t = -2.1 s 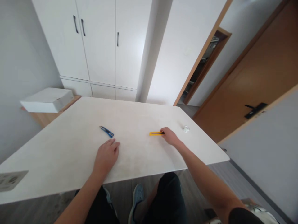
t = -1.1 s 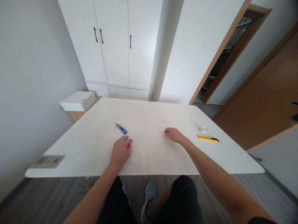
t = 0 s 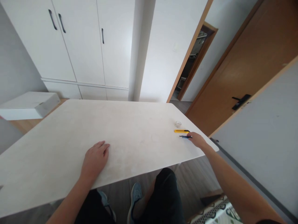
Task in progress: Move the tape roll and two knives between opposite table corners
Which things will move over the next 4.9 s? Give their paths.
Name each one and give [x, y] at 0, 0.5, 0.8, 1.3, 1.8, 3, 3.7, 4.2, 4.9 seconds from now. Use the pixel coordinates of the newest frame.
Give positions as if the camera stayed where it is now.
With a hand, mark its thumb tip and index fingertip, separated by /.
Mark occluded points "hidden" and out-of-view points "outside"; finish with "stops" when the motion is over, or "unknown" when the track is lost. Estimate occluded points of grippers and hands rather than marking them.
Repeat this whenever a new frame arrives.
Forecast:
right hand: [189, 138]/[185, 137] [179, 135]/[176, 131] [151, 141]/[153, 132] stops

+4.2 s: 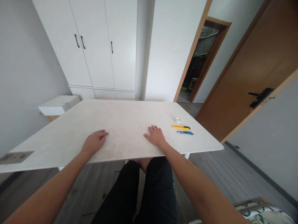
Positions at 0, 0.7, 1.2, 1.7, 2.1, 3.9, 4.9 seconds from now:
yellow utility knife: [181, 128] [181, 128] [181, 128] [181, 128] [181, 128] hidden [83, 118]
blue utility knife: [185, 133] [185, 133] [185, 133] [185, 133] [185, 133] hidden [82, 115]
clear tape roll: [178, 121] [178, 121] [178, 121] [178, 121] [178, 121] hidden [77, 121]
clear tape roll: [178, 119] [178, 119] [178, 119] [178, 119] [178, 119] hidden [75, 119]

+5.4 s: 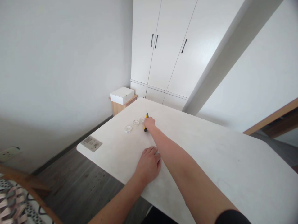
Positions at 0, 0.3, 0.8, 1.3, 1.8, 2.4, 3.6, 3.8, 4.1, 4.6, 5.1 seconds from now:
blue utility knife: [148, 116] [149, 120] [151, 127] stops
clear tape roll: [129, 129] [129, 129] [129, 129] [129, 129] [129, 129] [129, 129] [129, 129] [129, 129] [129, 129] [127, 126] [134, 122]

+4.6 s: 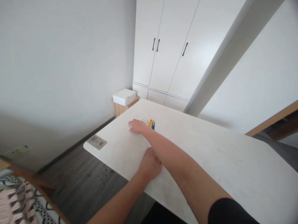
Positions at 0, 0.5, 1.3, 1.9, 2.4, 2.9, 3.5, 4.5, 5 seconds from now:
clear tape roll: [130, 126] [137, 122] [143, 119] [143, 120] [143, 120] [159, 121] [198, 152] [215, 156] [283, 185]
clear tape roll: [138, 124] [138, 124] [143, 120] [143, 121] [143, 122] [159, 122] [198, 153] [215, 157] [283, 187]
clear tape roll: [145, 121] [145, 121] [143, 121] [144, 122] [144, 123] [159, 124] [198, 155] [214, 159] [282, 189]
right hand: [131, 129]/[130, 126] [137, 126]/[135, 122] [146, 123]/[141, 118] [147, 124]/[141, 119] [147, 125]/[141, 121] [160, 126]/[157, 121] [200, 158]/[193, 150] [213, 161]/[207, 152] [280, 194]/[271, 183]

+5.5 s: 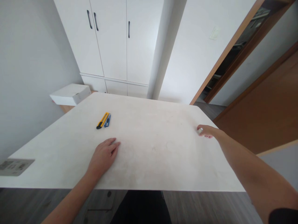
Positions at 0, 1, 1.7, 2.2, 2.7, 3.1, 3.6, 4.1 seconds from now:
yellow utility knife: [102, 121] [97, 119] [137, 132] [206, 139] stops
blue utility knife: [108, 121] [108, 121] [108, 121] [108, 121] [108, 121] [108, 121] [118, 124] [208, 149]
right hand: [200, 137]/[197, 131] [96, 123]/[96, 120] [143, 134]/[141, 133] [209, 142]/[204, 139] [193, 135]/[189, 132] [121, 123]/[124, 123] [125, 126]/[124, 125] [214, 150]/[209, 147]

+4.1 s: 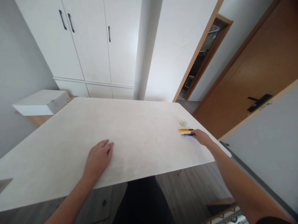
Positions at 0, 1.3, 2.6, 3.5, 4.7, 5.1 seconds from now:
right hand: [193, 135]/[189, 134] [150, 145]/[152, 134] unknown

